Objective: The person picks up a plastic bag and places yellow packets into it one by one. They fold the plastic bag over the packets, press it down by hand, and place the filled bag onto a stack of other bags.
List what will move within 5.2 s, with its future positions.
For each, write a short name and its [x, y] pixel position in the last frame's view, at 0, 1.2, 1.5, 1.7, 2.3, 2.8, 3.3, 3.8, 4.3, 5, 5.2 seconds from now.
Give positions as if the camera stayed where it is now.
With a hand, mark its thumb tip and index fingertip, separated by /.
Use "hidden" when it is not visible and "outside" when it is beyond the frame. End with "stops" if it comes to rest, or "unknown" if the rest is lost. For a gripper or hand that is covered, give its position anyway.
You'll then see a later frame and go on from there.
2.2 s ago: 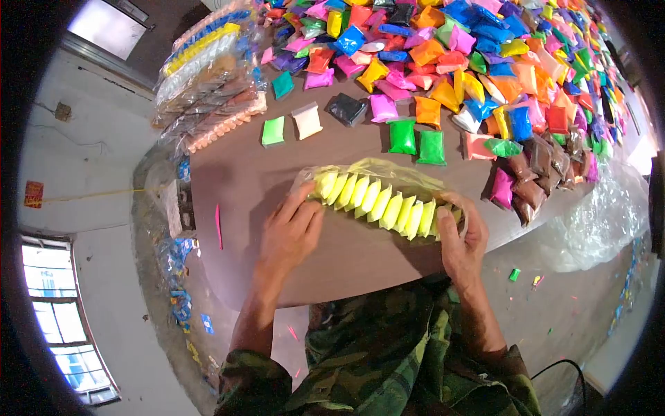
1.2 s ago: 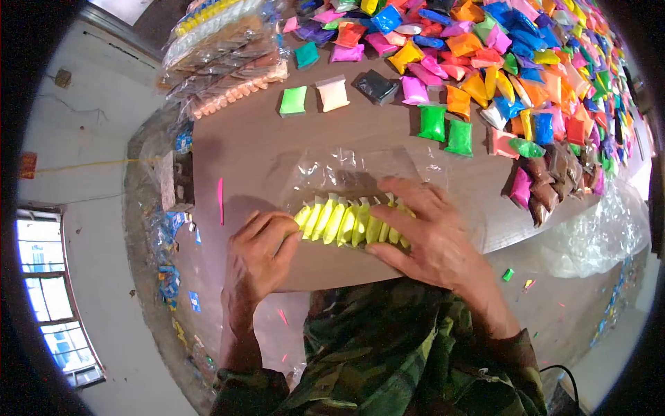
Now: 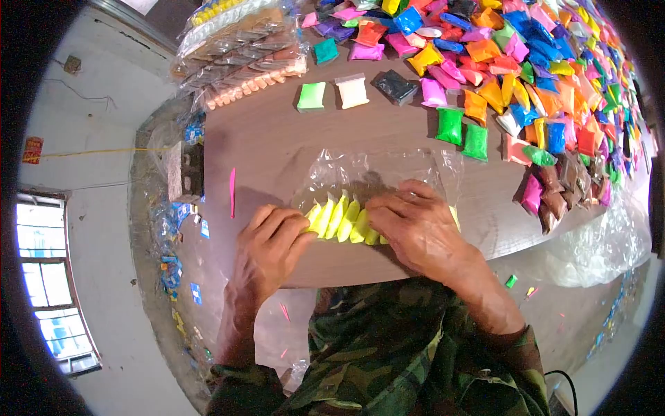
clear plastic bag of neon yellow packets: [372, 218] [370, 224] [373, 227] [377, 226] [397, 224] [399, 227] [398, 230] [399, 231] [396, 230] [384, 225] [385, 225]
left hand: [303, 234]/[304, 224] [352, 235]/[349, 203] [359, 234]/[352, 217] [359, 229]/[355, 217] [358, 226]/[354, 215] [357, 224]/[354, 214] [360, 214]/[351, 213] [360, 214]/[348, 214] [357, 211]/[350, 210] [334, 206]/[330, 197] [333, 211]/[331, 204]
right hand: [385, 231]/[379, 217] [383, 226]/[373, 205] [383, 230]/[371, 204] [381, 227]/[373, 202] [435, 225]/[430, 190] [416, 226]/[419, 219] [418, 215]/[416, 203] [419, 214]/[416, 201] [417, 247]/[408, 223] [363, 262]/[355, 226] [363, 257]/[354, 224]

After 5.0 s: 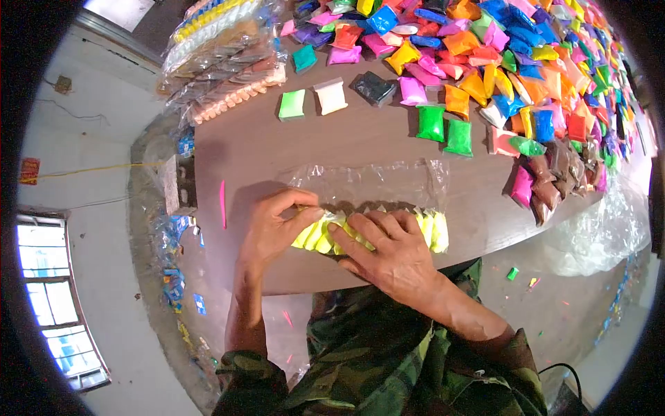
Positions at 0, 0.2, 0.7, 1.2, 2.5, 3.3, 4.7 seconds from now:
left hand: [317, 212]/[314, 203] [316, 217]/[315, 210] [280, 188]/[268, 167] [294, 197]/[296, 188] [291, 265]/[302, 245] [320, 264]/[317, 233] [318, 260]/[324, 223]
right hand: [349, 265]/[337, 231] [349, 261]/[336, 229] [348, 259]/[335, 230] [347, 259]/[337, 232] [353, 255]/[351, 234] [376, 242]/[374, 193] [393, 224]/[399, 224]

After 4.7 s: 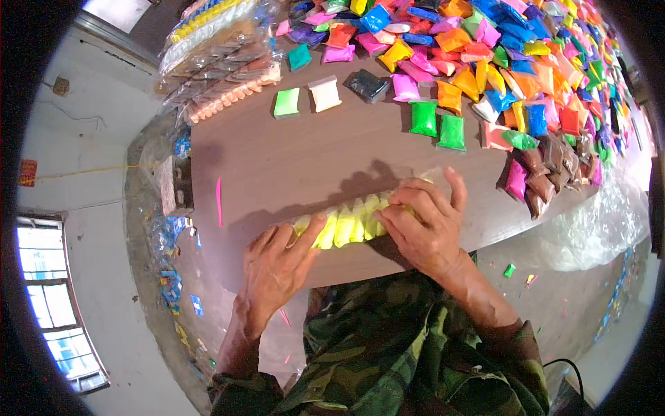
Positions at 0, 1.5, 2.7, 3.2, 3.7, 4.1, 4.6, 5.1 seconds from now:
left hand: [314, 255]/[319, 217] [313, 253]/[321, 220] [304, 250]/[315, 225] [304, 253]/[306, 230] [310, 259]/[304, 234] [309, 254]/[305, 236] [314, 256]/[304, 229] [341, 228]/[345, 211]
right hand: [387, 217]/[393, 217] [430, 206]/[430, 200] [424, 234]/[433, 199] [426, 235]/[433, 203] [424, 235]/[432, 203] [423, 242]/[440, 203] [382, 231]/[380, 214] [387, 227]/[385, 215]

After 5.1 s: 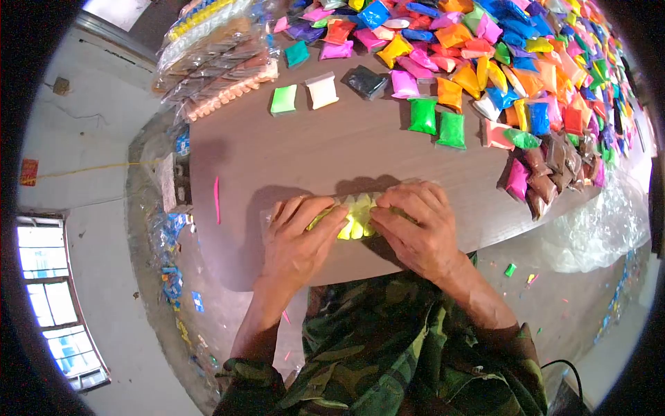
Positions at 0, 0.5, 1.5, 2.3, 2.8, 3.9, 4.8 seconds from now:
clear plastic bag of neon yellow packets: [354, 216] [353, 214] [356, 211] [356, 213] [349, 214] [335, 221] [340, 199]
left hand: [336, 227]/[341, 210] [340, 219]/[336, 209] [336, 225]/[350, 207] [336, 244]/[356, 220] [337, 245]/[347, 224] [294, 255]/[279, 228] [263, 190]/[258, 180]
right hand: [383, 227]/[381, 215] [380, 220]/[378, 201] [389, 212]/[385, 203] [387, 233]/[383, 212] [391, 232]/[376, 214] [395, 226]/[384, 205] [400, 183]/[400, 139]

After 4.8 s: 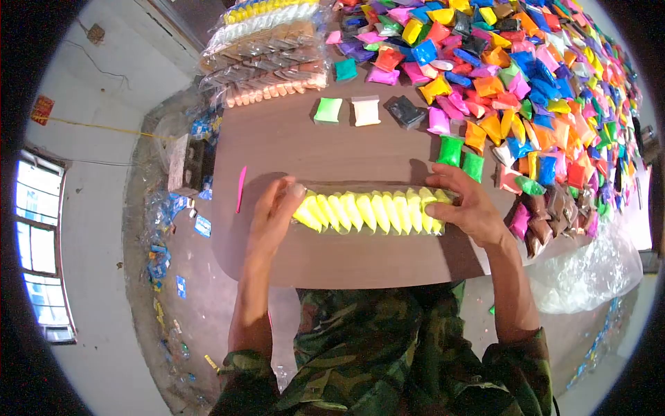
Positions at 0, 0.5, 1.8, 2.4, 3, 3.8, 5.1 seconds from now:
clear plastic bag of neon yellow packets: [370, 211] [359, 210] [236, 34] outside outside outside outside
left hand: [299, 189]/[291, 179] [300, 213]/[288, 189] [184, 58]/[187, 51] outside [226, 2]/[224, 9] [213, 4]/[208, 3] [219, 16]/outside
right hand: [427, 207]/[431, 169] [418, 207]/[421, 179] [297, 3]/[306, 2] outside outside outside outside

